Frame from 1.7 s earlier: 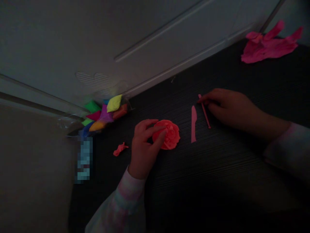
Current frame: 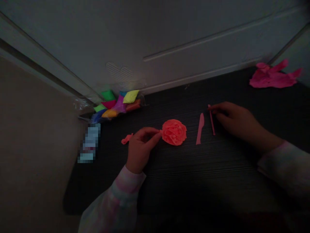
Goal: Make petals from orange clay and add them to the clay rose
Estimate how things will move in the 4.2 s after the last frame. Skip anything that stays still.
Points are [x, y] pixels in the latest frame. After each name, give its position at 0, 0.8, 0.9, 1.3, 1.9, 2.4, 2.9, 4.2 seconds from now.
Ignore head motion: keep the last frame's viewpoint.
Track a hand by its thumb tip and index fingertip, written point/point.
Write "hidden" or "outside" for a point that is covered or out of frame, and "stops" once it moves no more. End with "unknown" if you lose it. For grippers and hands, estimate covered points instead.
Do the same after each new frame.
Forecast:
small orange clay petal: [161, 133] [168, 127] [169, 129] [182, 163] stops
left hand: [162, 134]/[160, 132] [168, 128]/[168, 126] [169, 131]/[168, 129] [181, 165]/[183, 164] [176, 165]/[178, 161] stops
right hand: [216, 114]/[208, 110] [216, 113]/[206, 110] [216, 113]/[207, 109] [219, 111]/[210, 107] [219, 140]/[212, 134] [184, 166]/[182, 161] [182, 165]/[180, 160] [185, 163]/[180, 157]

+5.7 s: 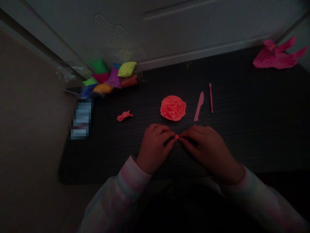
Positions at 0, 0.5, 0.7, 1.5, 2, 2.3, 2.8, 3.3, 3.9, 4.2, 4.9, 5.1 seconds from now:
small orange clay petal: [177, 137] [177, 137] [177, 137] [177, 138] [172, 136] stops
elongated orange clay lump: [124, 116] [124, 116] [124, 116] [124, 116] [124, 116] [124, 116] [124, 116] [125, 123] [124, 126] [123, 129] [162, 164] [162, 165]
left hand: [176, 139]/[176, 137] [175, 139]/[175, 137] [175, 139]/[176, 137] [176, 140]/[176, 137] [172, 138]/[171, 137] [172, 140]/[171, 140] [131, 120]/[127, 110] [129, 121]/[132, 118] [130, 123]/[132, 120] [131, 125]/[133, 123] [169, 157]/[168, 155] [169, 159]/[165, 152]
right hand: [181, 139]/[179, 139] [179, 140]/[178, 136] [180, 140]/[178, 137] [181, 140]/[177, 136] [186, 137]/[180, 132] [186, 136]/[179, 132] [187, 135]/[179, 132] [189, 131]/[182, 130] [192, 129]/[184, 128] [191, 129]/[184, 126] [168, 158]/[164, 150] [167, 160]/[166, 155]

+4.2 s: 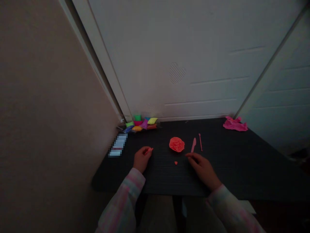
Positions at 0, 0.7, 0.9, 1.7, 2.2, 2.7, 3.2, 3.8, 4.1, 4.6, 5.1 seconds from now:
elongated orange clay lump: [150, 150] [171, 171] [171, 172] [172, 177] [170, 173] [171, 176] [165, 164] [156, 144] [157, 146] stops
left hand: [153, 151]/[153, 150] [175, 171]/[175, 173] [175, 172]/[173, 171] [177, 179]/[175, 180] [176, 174]/[175, 175] [177, 175]/[175, 178] [168, 163]/[168, 165] [156, 146]/[158, 143] [158, 147]/[158, 141] [158, 149]/[157, 143] [157, 151]/[158, 145]
right hand: [189, 158]/[185, 156] [174, 173]/[172, 171] [174, 175]/[173, 174] [186, 165]/[187, 166] [177, 176]/[173, 175] [192, 162]/[189, 165] [185, 166]/[185, 161] [185, 166]/[189, 167] [187, 163]/[186, 171] [184, 166]/[182, 165] [182, 168]/[185, 171]

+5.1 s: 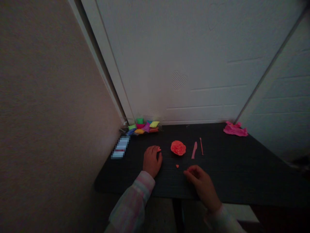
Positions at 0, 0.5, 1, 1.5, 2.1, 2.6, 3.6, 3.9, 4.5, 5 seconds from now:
left hand: [159, 153]/[160, 148] [159, 153]/[159, 148] [158, 153]/[160, 148] [158, 153]/[160, 149] [158, 153]/[161, 150] [174, 171]/[178, 168] [183, 176]/[186, 177] [174, 175]/[177, 175] [175, 177]/[178, 179] [174, 176]/[176, 179]
right hand: [183, 171]/[187, 174] [185, 169]/[189, 167] [185, 170]/[190, 173] [184, 170]/[189, 173] [185, 170]/[188, 172] [187, 170]/[191, 174] [194, 176]/[191, 174] [201, 182]/[195, 176] [198, 187]/[191, 171] [198, 186]/[191, 168]

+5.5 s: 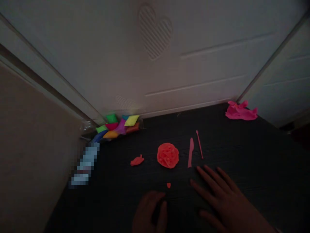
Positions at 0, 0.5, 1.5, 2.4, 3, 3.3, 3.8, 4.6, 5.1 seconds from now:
pink plastic clay knife: [191, 153] [191, 153] [191, 153] [191, 153] [191, 153] [191, 151] [226, 204] [232, 217] [231, 209]
tiny orange clay strip: hidden [194, 182] [193, 181] [193, 185] [193, 188] [193, 187] [195, 194] stops
right hand: [201, 212]/[189, 185] [204, 214]/[190, 186] [200, 211]/[189, 184] [203, 213]/[188, 186] [215, 184]/[204, 171] [196, 177]/[187, 166] outside outside/[232, 229] [243, 223]/[229, 215]

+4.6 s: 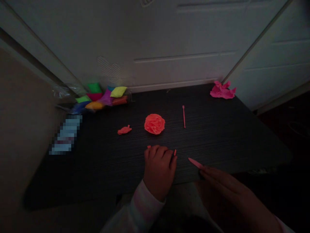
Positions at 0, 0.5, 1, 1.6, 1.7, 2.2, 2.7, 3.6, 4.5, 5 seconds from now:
pink plastic clay knife: [200, 166] [199, 161] [181, 152] [182, 154] [182, 154] [182, 154] [182, 153] [179, 151] [183, 139] hidden
left hand: [174, 156]/[174, 155] [174, 156]/[175, 155] [170, 160]/[173, 157] [171, 161]/[173, 158] [171, 160]/[174, 152] [171, 161]/[175, 150] [171, 160]/[174, 150] [169, 159]/[170, 152] [143, 124]/[143, 119] [150, 125]/[148, 116]
right hand: [217, 186]/[198, 171] [206, 167]/[198, 164] [189, 163]/[178, 152] [188, 162]/[182, 155] [188, 162]/[182, 155] [187, 161]/[182, 155] [188, 161]/[181, 155] [188, 162]/[181, 155] [183, 135]/[181, 131] [158, 129]/[155, 129]

